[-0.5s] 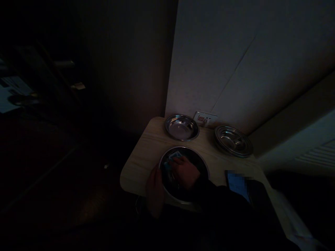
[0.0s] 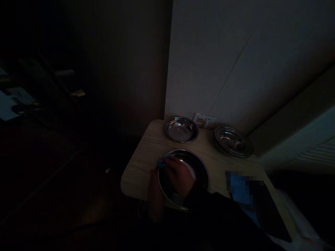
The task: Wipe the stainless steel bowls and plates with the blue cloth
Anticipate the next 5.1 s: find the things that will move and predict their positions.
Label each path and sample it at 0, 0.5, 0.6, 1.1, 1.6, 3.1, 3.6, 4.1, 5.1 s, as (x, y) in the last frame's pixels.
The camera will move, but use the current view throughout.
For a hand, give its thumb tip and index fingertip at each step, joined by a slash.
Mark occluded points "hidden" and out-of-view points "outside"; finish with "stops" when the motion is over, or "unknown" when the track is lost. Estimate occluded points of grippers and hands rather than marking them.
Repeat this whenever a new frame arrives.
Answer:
blue cloth: (163, 166) (156, 176) (158, 169) (165, 187) (172, 188) (180, 173) (167, 155) (176, 150) (198, 154)
large stainless steel bowl: (181, 177) (179, 177) (184, 178) (184, 174) (184, 173) hidden hidden (190, 184) hidden
right hand: (166, 172)/(159, 164) (159, 174)/(151, 170) (162, 172)/(154, 167) (169, 202)/(156, 199) (180, 213)/(167, 207) (182, 180)/(174, 176) (166, 171)/(159, 162) (180, 155)/(172, 146) (196, 172)/(186, 162)

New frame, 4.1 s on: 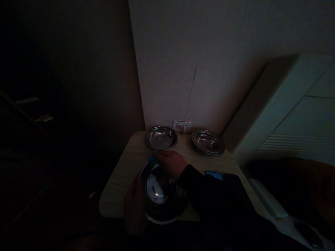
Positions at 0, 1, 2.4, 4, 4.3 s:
blue cloth: (154, 160) (173, 160) (151, 185) (162, 176) (155, 183)
right hand: (158, 164)/(150, 157) (173, 177)/(162, 170) (147, 205)/(142, 187) (159, 178)/(154, 168) (157, 199)/(147, 195)

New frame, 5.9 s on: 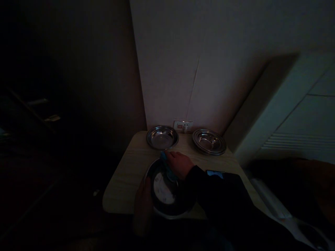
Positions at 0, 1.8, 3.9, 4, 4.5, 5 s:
blue cloth: (168, 166) hidden (149, 189) (153, 179) (150, 181) (153, 173)
large stainless steel bowl: (170, 188) (156, 177) hidden hidden hidden hidden
left hand: (149, 177)/(154, 172) (136, 174)/(149, 170) unknown

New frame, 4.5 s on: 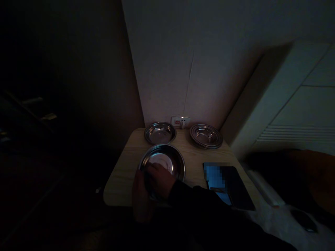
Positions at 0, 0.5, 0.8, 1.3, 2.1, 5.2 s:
blue cloth: (149, 176) (152, 168) (153, 161) (135, 179) (173, 150) (165, 182)
large stainless steel bowl: hidden hidden (167, 173) (154, 166) hidden (174, 160)
right hand: (151, 176)/(147, 171) (152, 166)/(148, 162) (156, 154)/(152, 149) (137, 181)/(133, 177) (160, 164)/(157, 165) (200, 154)/(198, 163)

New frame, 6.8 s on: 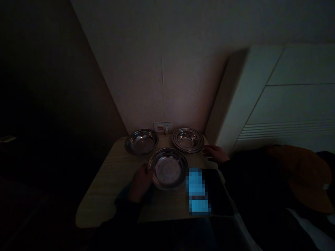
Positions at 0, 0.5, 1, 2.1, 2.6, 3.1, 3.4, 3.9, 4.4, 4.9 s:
stack of stainless steel bowls: (188, 140) (187, 140) (187, 141) (169, 152) (168, 164) (168, 164) (174, 152) (187, 138) stops

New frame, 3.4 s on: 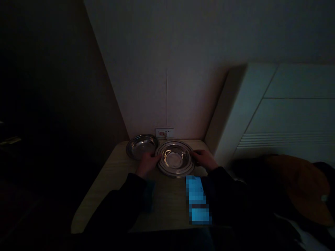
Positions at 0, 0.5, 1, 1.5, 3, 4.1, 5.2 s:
blue cloth: (148, 196) (148, 196) (148, 196) (148, 196) (139, 204) (149, 201) (160, 199)
stack of stainless steel bowls: (175, 158) (188, 145) stops
left hand: (161, 154)/(160, 154) (178, 142)/(175, 141) (178, 142)/(176, 141) (145, 158)/(146, 157) (134, 183)/(140, 179) (142, 189)/(141, 182) (154, 206)/(155, 189)
right hand: (188, 154)/(188, 154) (198, 140)/(199, 138) (199, 141)/(200, 139) (185, 148)/(182, 144) (155, 190)/(158, 176) (162, 189)/(160, 184) (175, 199)/(166, 189)

